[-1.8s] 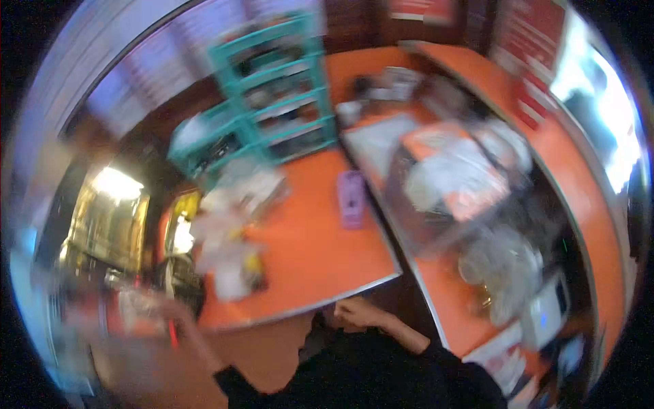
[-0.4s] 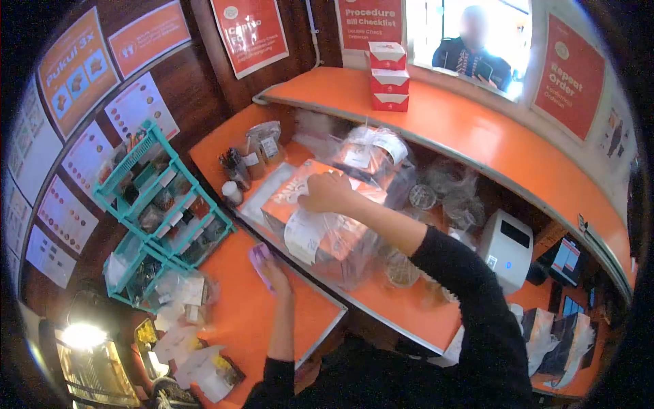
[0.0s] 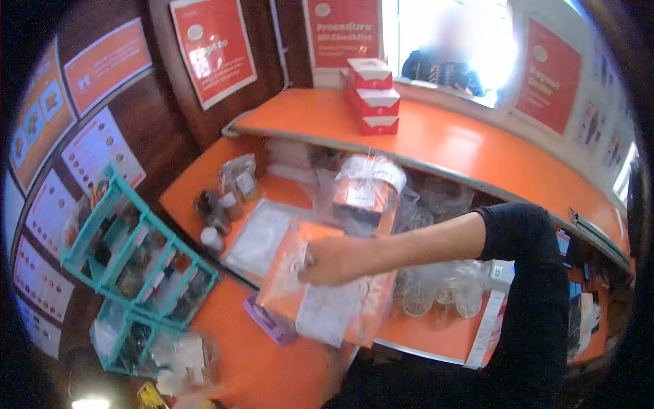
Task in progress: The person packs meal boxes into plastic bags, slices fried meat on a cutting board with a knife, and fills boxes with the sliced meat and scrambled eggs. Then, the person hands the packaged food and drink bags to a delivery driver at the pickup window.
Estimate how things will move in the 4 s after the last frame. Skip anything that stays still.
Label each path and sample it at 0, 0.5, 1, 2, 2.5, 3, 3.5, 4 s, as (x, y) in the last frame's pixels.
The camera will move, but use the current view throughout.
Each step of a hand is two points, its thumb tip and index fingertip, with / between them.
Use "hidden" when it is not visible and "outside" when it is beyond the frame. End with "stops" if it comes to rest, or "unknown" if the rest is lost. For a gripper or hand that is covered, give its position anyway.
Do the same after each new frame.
plastic bag of evenly stacked black and orange meal boxes: (327, 288) (360, 256) (502, 105) (490, 109) stops
clear plastic bags of drink cups: (439, 289) (439, 289) (439, 289) (439, 289) (431, 279) (429, 291) (481, 250) (477, 116)
stack of three red and white boxes: (375, 99) (375, 99) (375, 99) (375, 99) (375, 99) (375, 99) (373, 92) (353, 102)
left hand: (328, 330)/(330, 324) (317, 332)/(305, 316) (448, 154)/(450, 154) (431, 282)/(429, 255) (407, 321)/(384, 289) (395, 332)/(377, 281) (384, 135)/(390, 127) (375, 120)/(377, 114)
right hand: (300, 270)/(321, 270) (363, 107)/(392, 143) unknown

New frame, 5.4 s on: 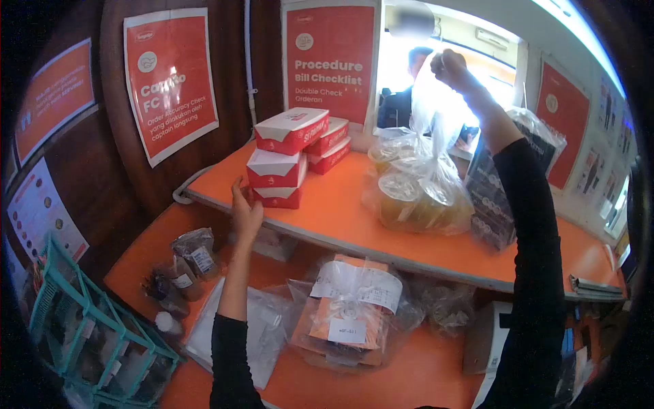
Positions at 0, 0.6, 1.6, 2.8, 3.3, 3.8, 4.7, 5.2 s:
plastic bag of meal boxes with a smaller box on top: (349, 312) (349, 312) (341, 316) (621, 270) (572, 217) (583, 221) stops
clear plastic bags of drink cups: (437, 307) (437, 307) (437, 307) (437, 307) (437, 307) (437, 307) (436, 312) (434, 370)
left hand: (264, 198)/(240, 175) (294, 199)/(234, 174) (278, 354)/(293, 344) (435, 355)/(445, 355) (362, 376)/(366, 372) (375, 384)/(376, 378) (423, 316)/(408, 279) (377, 372)/(362, 347)
right hand: (437, 58)/(437, 67) (434, 113)/(436, 98) (367, 309)/(348, 302) unknown

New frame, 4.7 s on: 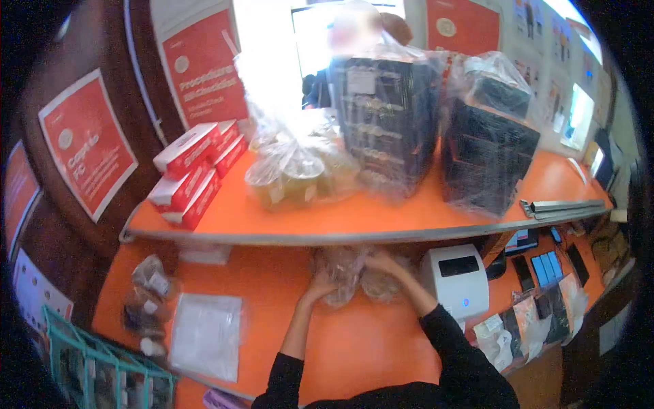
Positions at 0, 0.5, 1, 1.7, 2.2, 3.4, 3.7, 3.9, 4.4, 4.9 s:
clear plastic bags of drink cups: (298, 169) (298, 169) (298, 169) (298, 169) (298, 169) (299, 157) (295, 153) (294, 154) (287, 159) (287, 159)
clear plastic bags of drink cups: (360, 276) (357, 337) (362, 344) (392, 187) (398, 174) (396, 177) (395, 176) (393, 175) (393, 171) (386, 173)
left hand: (347, 283)/(324, 250) (303, 346)/(300, 325) (318, 362)/(272, 293) (408, 269)/(377, 236) (406, 222)/(383, 201) (322, 189)/(283, 153) (313, 187)/(273, 150) (308, 187)/(266, 149) (305, 207)/(247, 169) (300, 202)/(240, 170)
right hand: (357, 258)/(360, 247) (353, 312)/(351, 305) (370, 154)/(392, 132) (395, 78)/(385, 75) (412, 77)/(404, 76) (413, 199)/(443, 161) (404, 205)/(434, 164) (403, 205)/(437, 163) (421, 208)/(452, 176) (420, 214)/(449, 180)

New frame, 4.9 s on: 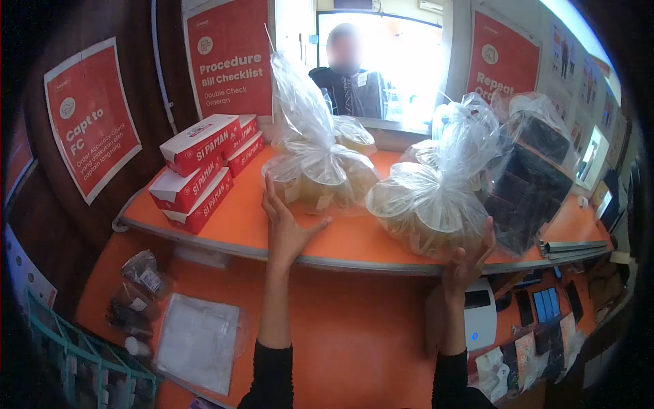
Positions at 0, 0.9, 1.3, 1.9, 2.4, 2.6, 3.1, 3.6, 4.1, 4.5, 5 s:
clear plastic bags of drink cups: (431, 204) (434, 201) (434, 201) (433, 201) (432, 203) (433, 203) (433, 203) (471, 251) (406, 392) (347, 387) (326, 360)
left hand: (328, 221)/(263, 176) (331, 220)/(267, 175) (330, 222)/(262, 176) (324, 213)/(258, 175) (320, 212)/(255, 177) (320, 211)/(254, 177) (318, 212)/(255, 176) (442, 259)/(463, 234) outside/(474, 351) (358, 361)/(386, 333) (320, 328)/(349, 312)
right hand: (462, 254)/(490, 219) (471, 256)/(488, 221) (454, 115)/(497, 91) (456, 106)/(452, 110) (446, 117)/(439, 119) (454, 106)/(446, 108) (461, 78)/(456, 84) (520, 66)/(510, 38) (545, 295)/(515, 289) (362, 371)/(352, 367) (348, 361)/(334, 337)

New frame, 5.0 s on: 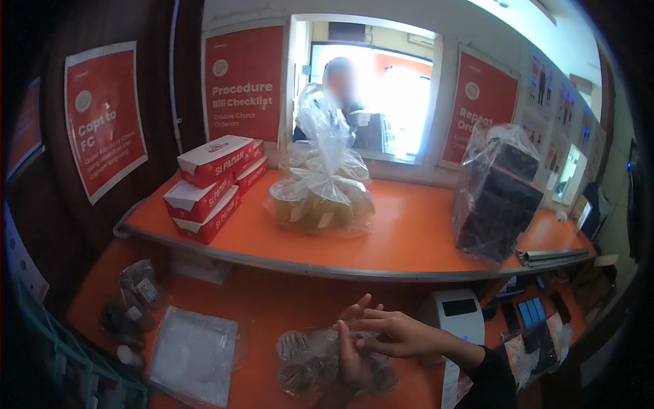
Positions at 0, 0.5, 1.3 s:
left hand: (336, 321)/(360, 305) (348, 318)/(362, 315) (352, 318)/(364, 318)
right hand: (362, 348)/(347, 329) (493, 155)/(495, 149) (520, 118)/(526, 114)

